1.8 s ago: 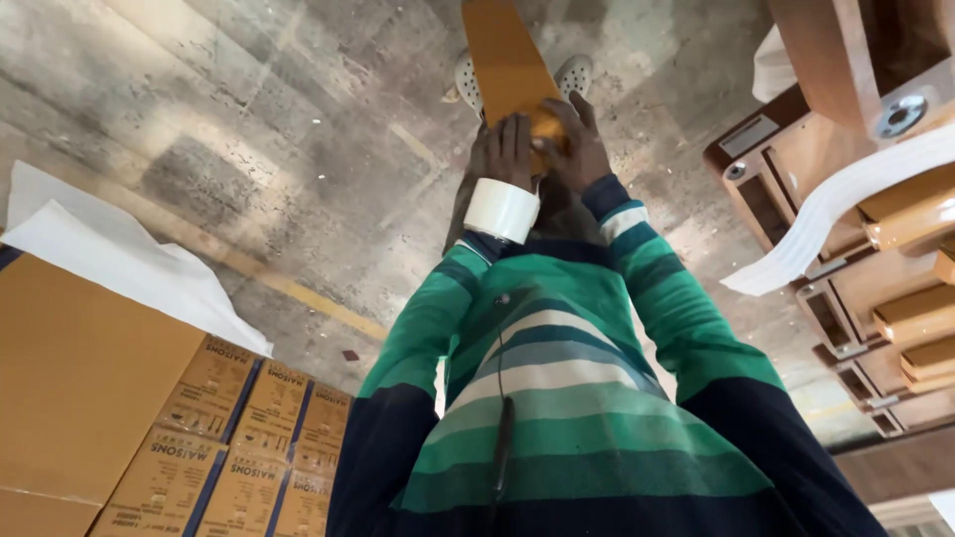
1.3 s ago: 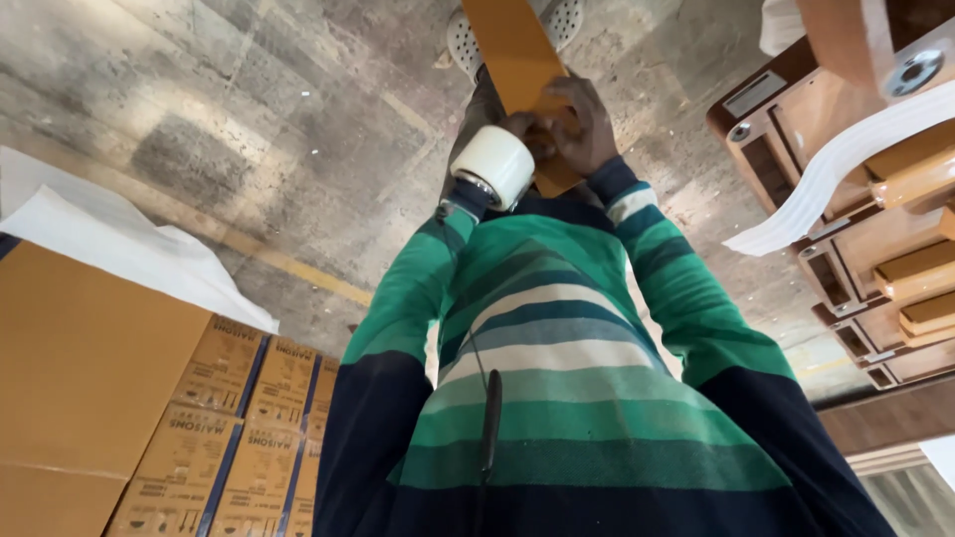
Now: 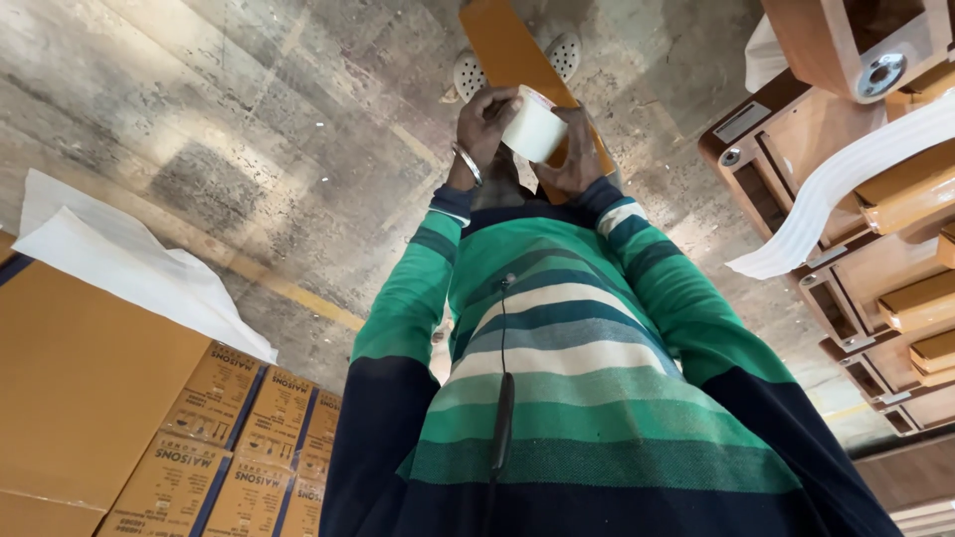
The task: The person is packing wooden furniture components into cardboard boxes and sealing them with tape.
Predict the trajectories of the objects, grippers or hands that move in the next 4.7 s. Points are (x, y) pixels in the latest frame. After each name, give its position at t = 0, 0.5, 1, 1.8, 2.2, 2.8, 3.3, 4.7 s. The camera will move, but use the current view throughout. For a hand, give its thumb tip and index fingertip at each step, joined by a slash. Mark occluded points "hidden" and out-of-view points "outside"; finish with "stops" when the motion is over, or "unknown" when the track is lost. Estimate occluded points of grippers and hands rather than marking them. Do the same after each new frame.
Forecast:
roll of clear packing tape: (534, 127) (550, 142) (571, 195) (572, 200) (551, 165) (513, 120) (501, 65) (485, 42)
long narrow cardboard box: (530, 78) (521, 71) (533, 106) (528, 102) (515, 78) (491, 51) (471, 24) (495, 86)
left hand: (517, 102)/(514, 92) (532, 88)/(522, 91) (547, 104)/(537, 107) (558, 135)/(552, 106) (515, 141)/(533, 100) (508, 146)/(469, 82) (502, 110)/(460, 69) (490, 92)/(446, 65)
right hand: (533, 161)/(552, 112) (546, 167)/(553, 143) (562, 187)/(570, 189) (566, 192)/(576, 186) (549, 170)/(561, 154) (508, 110)/(518, 102) (499, 28)/(502, 27) outside

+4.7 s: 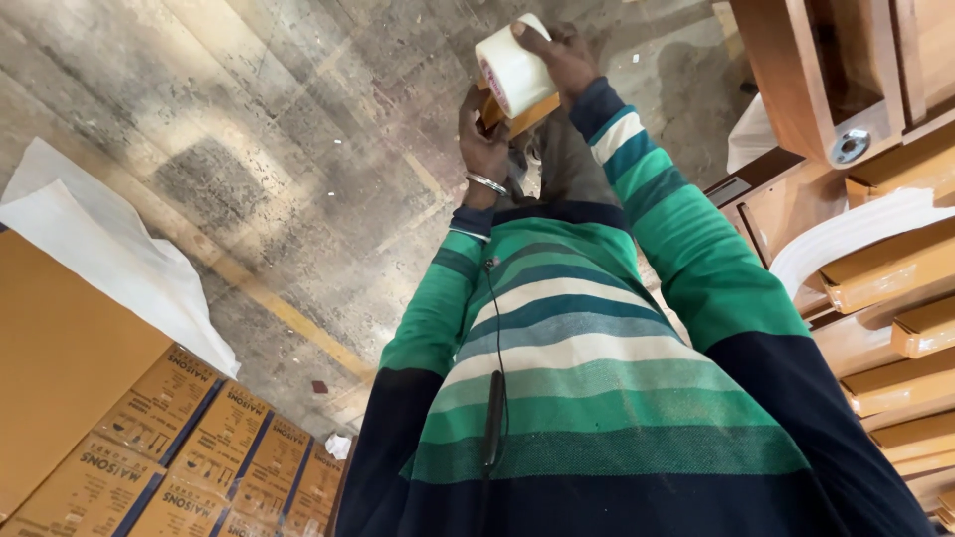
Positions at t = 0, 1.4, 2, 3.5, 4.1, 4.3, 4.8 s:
roll of clear packing tape: (515, 67) (538, 155) (536, 143) (531, 128) (545, 133) (580, 162) (544, 56)
long narrow cardboard box: (516, 107) (518, 81) (503, 64) (486, 74) (479, 78) (477, 70) (514, 64)
left hand: (512, 111)/(477, 83) (512, 113)/(480, 76) (491, 98)/(457, 53) (522, 111)/(521, 99) (519, 113)/(518, 105) (516, 96)/(513, 92) (534, 98)/(531, 95)
right hand: (521, 28)/(519, 29) (539, 140)/(552, 96) (532, 126)/(535, 122) (526, 119)/(527, 95) (536, 130)/(534, 119) (576, 160)/(570, 152) (529, 88)/(513, 76)

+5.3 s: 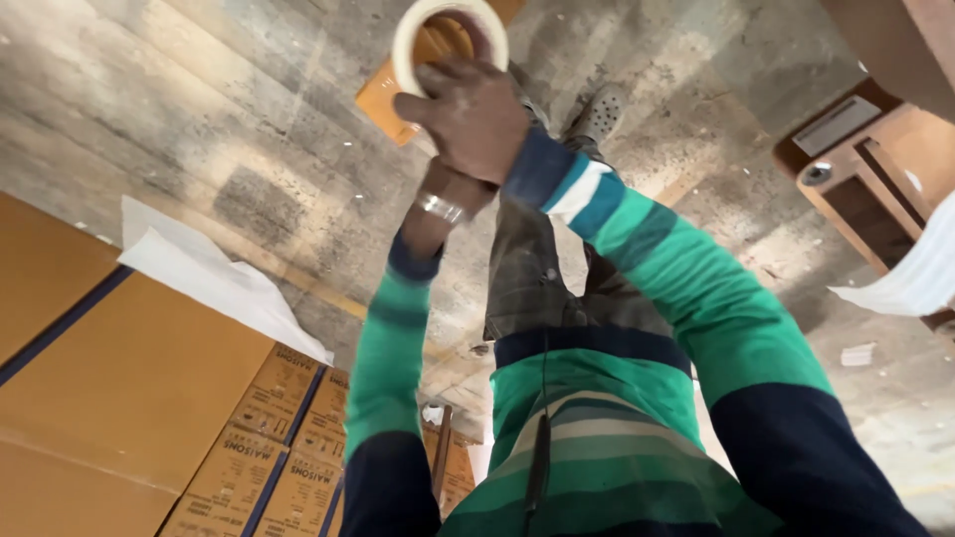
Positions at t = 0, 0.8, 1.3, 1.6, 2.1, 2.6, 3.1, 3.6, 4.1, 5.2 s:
roll of clear packing tape: (449, 48) (464, 86) (494, 107) (578, 191) (453, 211) (423, 145) outside hidden hidden hidden
long narrow cardboard box: (410, 82) (421, 58) (390, 21) (410, 69) (279, 446) (423, 221) outside hidden hidden hidden
left hand: (479, 150)/(473, 147) (366, 80)/(357, 30) (402, 103)/(302, 29) (402, 114)/(318, 59) (195, 526)/(63, 489) unknown
right hand: (432, 117)/(412, 106) (465, 72)/(472, 77) (489, 86)/(503, 61) (566, 166)/(581, 152) (435, 200)/(424, 177) (445, 135)/(420, 128) unknown

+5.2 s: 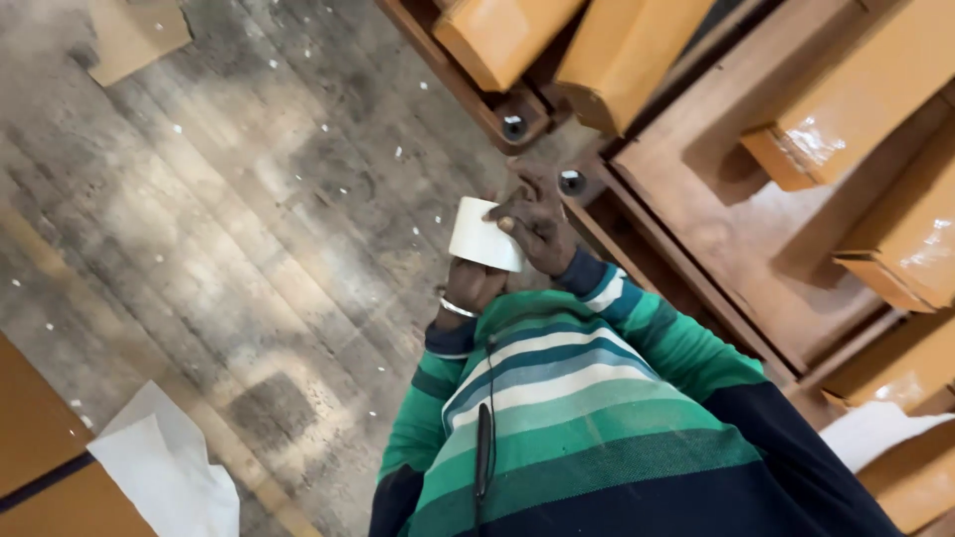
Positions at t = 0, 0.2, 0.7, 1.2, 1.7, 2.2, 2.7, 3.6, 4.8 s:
roll of clear packing tape: (486, 234) (398, 203) (368, 141) (268, 21) outside outside outside outside outside
long narrow cardboard box: (630, 57) (630, 57) (630, 57) outside outside outside outside outside outside
left hand: (498, 246)/(497, 211) (409, 203)/(401, 162) (384, 75)/(391, 45) outside outside outside outside outside outside
right hand: (498, 225)/(490, 220) (423, 183)/(413, 154) (409, 144)/(410, 92) outside outside outside outside outside outside

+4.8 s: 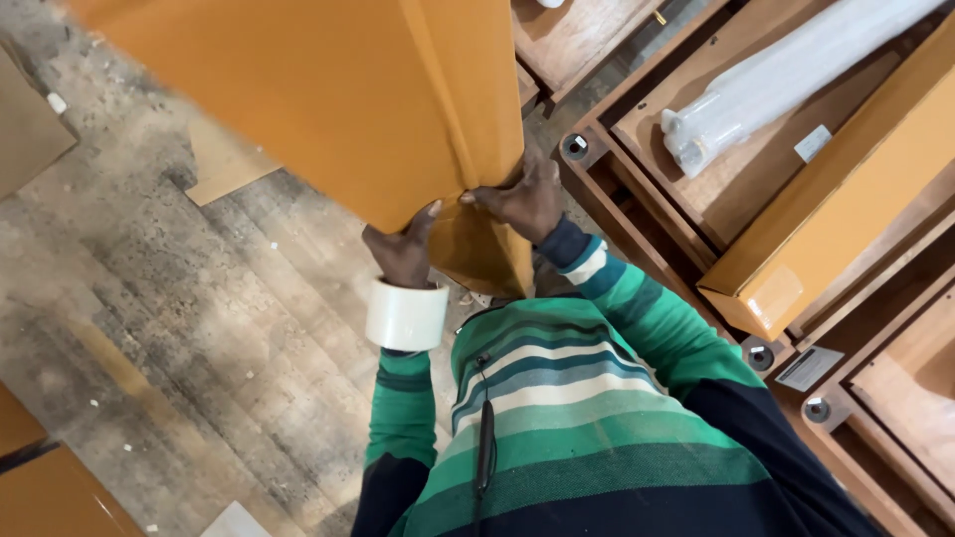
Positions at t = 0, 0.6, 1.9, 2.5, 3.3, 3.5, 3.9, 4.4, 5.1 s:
roll of clear packing tape: (407, 315) (388, 297) (401, 304) (400, 301) (417, 306) (403, 309) (332, 335) (340, 285) (402, 240)
long narrow cardboard box: (410, 112) (427, 124) (458, 161) (478, 169) (498, 190) (464, 176) (457, 238) (408, 185) (437, 185)
left hand: (436, 204)/(422, 194) (447, 202)/(422, 177) (469, 217)/(447, 180) (473, 228)/(449, 186) (472, 225)/(454, 197) (471, 237)/(436, 182) (418, 258)/(390, 192) (372, 182)/(363, 175) (409, 168)/(402, 170)
right hand: (466, 197)/(488, 132) (488, 216)/(494, 110) (499, 221)/(509, 145) (509, 241)/(509, 168) (505, 223)/(516, 177) (505, 235)/(516, 160) (498, 221)/(486, 202) (467, 197)/(460, 146) outside

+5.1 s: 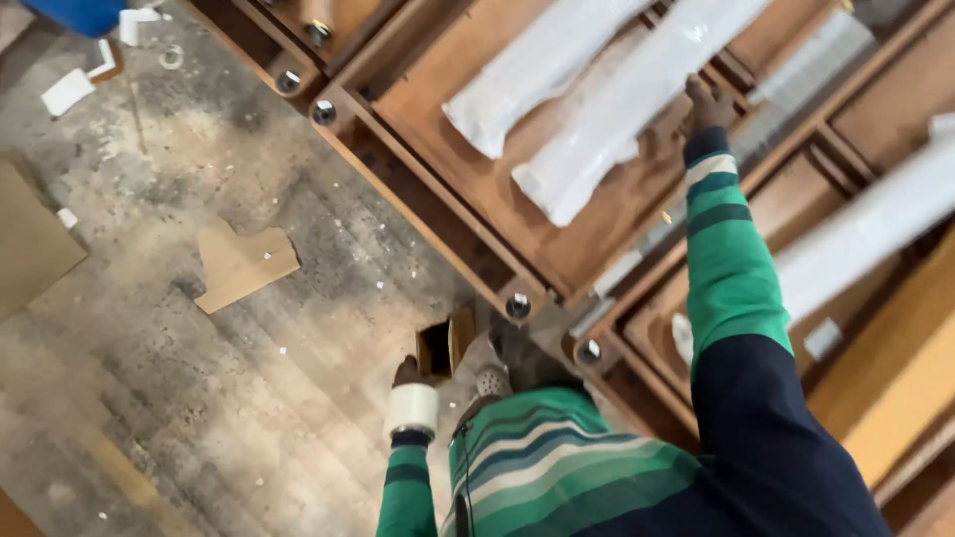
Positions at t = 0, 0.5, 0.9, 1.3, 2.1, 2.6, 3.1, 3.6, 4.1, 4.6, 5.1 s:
roll of clear packing tape: (412, 409) (385, 412) (359, 395) (399, 385) (427, 392) (418, 401) (368, 409) (359, 415) (313, 436) (358, 446) (354, 446)
long narrow cardboard box: (443, 346) (413, 334) (378, 327) (373, 330) (385, 328) (378, 338) (343, 350) (335, 346) (312, 367) (339, 356) (366, 360)
white foam-wrapped furniture legs: (634, 104) (644, 125) (596, 297) (487, 395) (541, 407) (510, 374) (341, 414) (304, 389) (314, 367) (350, 361) (368, 363)
left hand: (416, 333)/(408, 333) (392, 352)/(389, 352) (395, 337)/(385, 332) (404, 333)/(402, 332) (432, 347)/(427, 338) (407, 348)/(405, 344) (354, 355)/(351, 353) (354, 365)/(354, 355) (305, 391)/(301, 380) (352, 388)/(318, 388) (360, 376)/(337, 363)
right hand: (684, 79)/(702, 79) (657, 95)/(666, 84) (592, 314)/(601, 257) (512, 448)/(518, 376) (512, 411)/(517, 348) (430, 365)/(455, 329) (397, 472)/(382, 415) (313, 379)/(296, 358) (338, 344)/(320, 324) (365, 340)/(376, 328) (374, 352)/(392, 343)

